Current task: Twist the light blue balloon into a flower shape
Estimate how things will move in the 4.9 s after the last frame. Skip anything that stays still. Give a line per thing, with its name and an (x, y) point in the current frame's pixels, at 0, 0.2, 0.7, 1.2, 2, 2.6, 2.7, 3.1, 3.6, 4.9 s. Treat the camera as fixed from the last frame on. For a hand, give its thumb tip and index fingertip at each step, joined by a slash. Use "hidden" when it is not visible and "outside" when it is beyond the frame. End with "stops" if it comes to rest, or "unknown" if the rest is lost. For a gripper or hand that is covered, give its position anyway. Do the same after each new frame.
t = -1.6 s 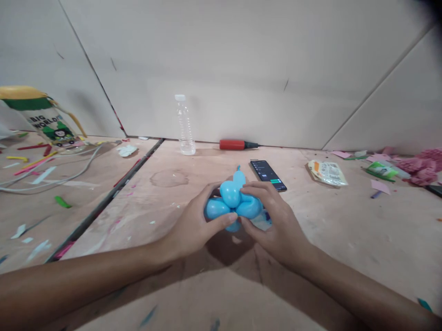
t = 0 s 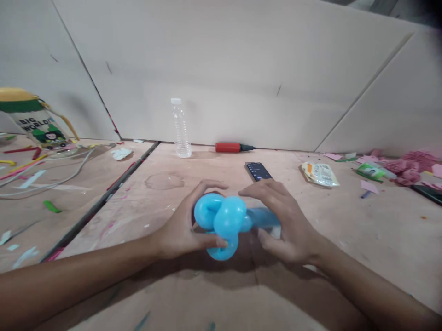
light blue twisting balloon: (228, 221) (226, 212) (228, 221) (231, 236) (233, 231) (234, 231) (232, 230) (221, 202) (220, 211) (228, 222)
left hand: (232, 247)/(226, 193) (227, 233)/(224, 183) (230, 232)/(229, 197) (230, 246)/(249, 210) (237, 246)/(237, 218) (240, 245)/(233, 226) (239, 244)/(233, 225) (221, 207)/(217, 195) (221, 215)/(229, 199) (219, 216)/(222, 199)
right hand: (258, 230)/(242, 203) (252, 226)/(239, 207) (234, 235)/(234, 219) (246, 231)/(243, 231) (240, 238)/(238, 209) (234, 233)/(239, 214) (230, 237)/(235, 214) (258, 218)/(245, 199) (245, 219)/(244, 217) (279, 185)/(274, 186)

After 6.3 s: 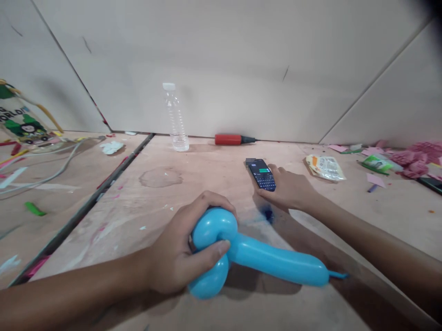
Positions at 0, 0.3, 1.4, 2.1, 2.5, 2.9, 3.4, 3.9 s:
light blue twisting balloon: (235, 250) (219, 214) (220, 231) (217, 220) (216, 221) (217, 205) (177, 210) (173, 213)
left hand: (230, 241)/(233, 216) (220, 203)/(218, 186) (227, 225)/(229, 204) (220, 208)/(221, 191) (222, 210)/(222, 193) (219, 199)/(225, 178) (230, 226)/(244, 213) (219, 228)/(222, 234)
right hand: (256, 186)/(267, 172) (245, 201)/(244, 189) (236, 240)/(233, 228) (240, 229)/(246, 229) (244, 232)/(241, 229) (249, 223)/(251, 221) (236, 251)/(231, 240) (239, 239)/(240, 239)

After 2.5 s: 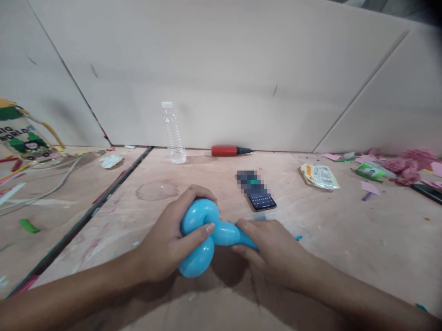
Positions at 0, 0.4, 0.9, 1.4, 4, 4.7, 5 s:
light blue twisting balloon: (210, 234) (211, 218) (170, 224) (167, 227) (246, 220) (239, 224) (234, 213)
left hand: (214, 223)/(214, 206) (211, 213)/(217, 191) (224, 239)/(238, 226) (213, 242)/(217, 248) (241, 238)/(232, 211) (235, 227)/(225, 215) (231, 207)/(225, 194)
right hand: (239, 245)/(236, 242) (244, 236)/(246, 234) (229, 265)/(225, 254) (234, 253)/(235, 253) unknown

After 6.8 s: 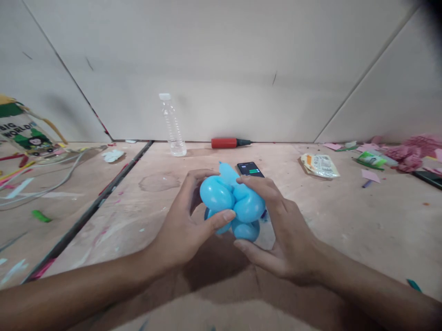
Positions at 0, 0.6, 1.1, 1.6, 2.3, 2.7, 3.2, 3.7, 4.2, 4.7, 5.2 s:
light blue twisting balloon: (232, 200) (232, 207) (226, 193) (212, 175) (219, 158) (182, 153) (209, 174) (206, 215) (203, 215) (182, 209) (169, 209)
left hand: (234, 210)/(217, 179) (233, 229)/(224, 199) (221, 209)/(213, 184) (206, 191)/(206, 172) (211, 173)/(209, 170) (199, 165)/(201, 162) (219, 182)/(229, 183) (229, 217)/(222, 226) (223, 227)/(236, 223) (215, 228)/(222, 211) (210, 225)/(209, 228)
right hand: (240, 240)/(239, 182) (243, 243)/(238, 182) (268, 190)/(260, 174) (273, 193)/(266, 192) (272, 190)/(266, 191) (272, 189)/(267, 191) (272, 189)/(266, 191) (271, 188)/(266, 192) (272, 188)/(267, 191) (254, 213)/(247, 195) (219, 235)/(226, 224)

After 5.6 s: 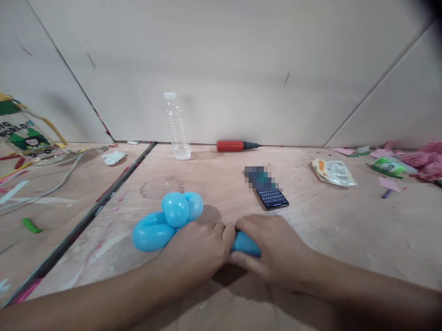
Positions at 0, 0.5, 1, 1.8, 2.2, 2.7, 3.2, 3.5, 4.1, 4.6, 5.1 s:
light blue twisting balloon: (177, 222) (186, 228) stops
left hand: (222, 244)/(220, 242) (229, 257)/(225, 242) (229, 258)/(228, 238) (231, 258)/(226, 240) (231, 258)/(226, 240) (230, 259)/(228, 239) (230, 260)/(226, 241) (231, 259)/(228, 241) stops
right hand: (229, 249)/(236, 243) (291, 187)/(288, 194) (284, 190)/(277, 192) (287, 190)/(281, 192) (282, 193)/(272, 190) (288, 191)/(281, 195) (277, 195)/(268, 185) (276, 199)/(266, 187) (284, 187)/(279, 184) stops

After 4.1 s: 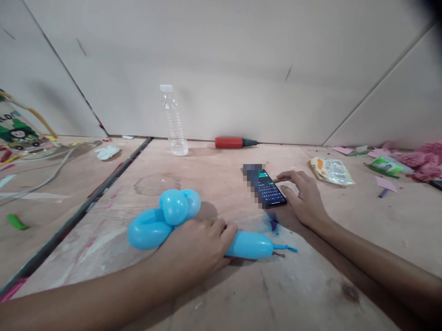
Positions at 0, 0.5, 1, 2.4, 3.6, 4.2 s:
left hand: (227, 257)/(224, 238) (226, 255)/(222, 240) (228, 254)/(222, 239) (218, 241)/(224, 239) (218, 244)/(224, 239) (220, 247)/(224, 237)
right hand: (283, 185)/(277, 182) (282, 186)/(275, 181) (281, 187)/(275, 183) (283, 191)/(278, 195) (283, 196)/(276, 198) (283, 195)/(276, 197)

